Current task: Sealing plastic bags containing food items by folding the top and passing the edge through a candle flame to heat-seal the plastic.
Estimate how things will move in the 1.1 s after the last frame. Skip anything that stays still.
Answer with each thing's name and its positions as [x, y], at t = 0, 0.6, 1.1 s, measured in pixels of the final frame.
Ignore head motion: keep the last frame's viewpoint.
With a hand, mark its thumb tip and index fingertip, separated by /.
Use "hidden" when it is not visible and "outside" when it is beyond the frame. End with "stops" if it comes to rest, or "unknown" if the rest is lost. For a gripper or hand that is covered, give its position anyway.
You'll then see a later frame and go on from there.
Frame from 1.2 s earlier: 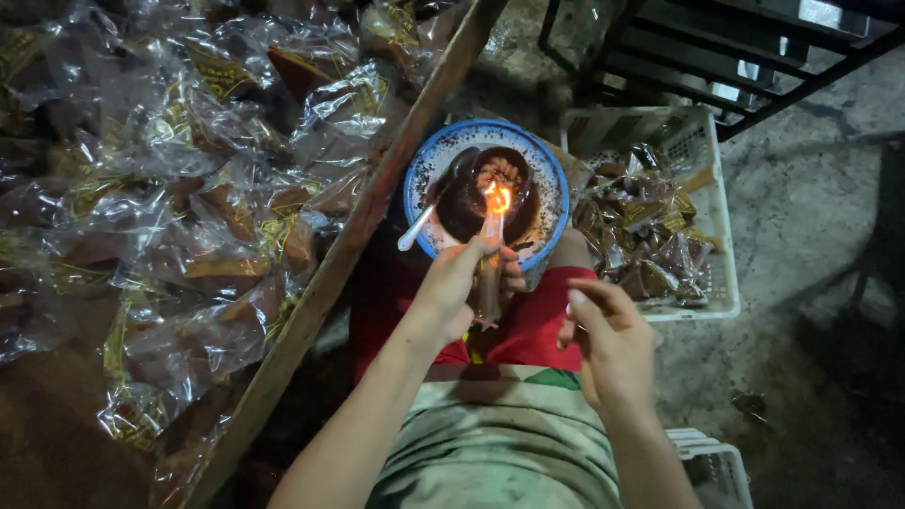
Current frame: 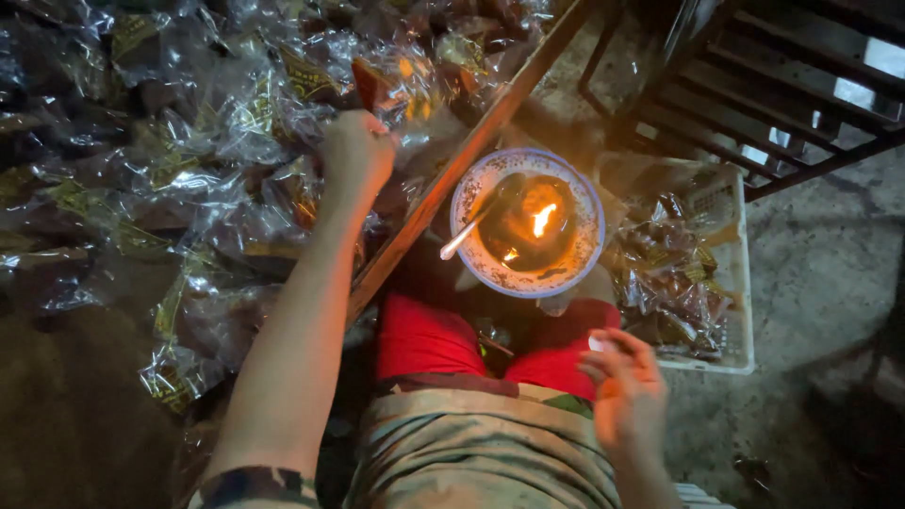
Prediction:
crinkled clear plastic bag of brown food: hidden [291, 218] [322, 202]
left hand: [399, 134]/[389, 142] [260, 205]/[275, 200] [334, 217]/[340, 228]
right hand: [602, 353]/[610, 334] [372, 136]/[352, 52] [426, 232]/[420, 207]

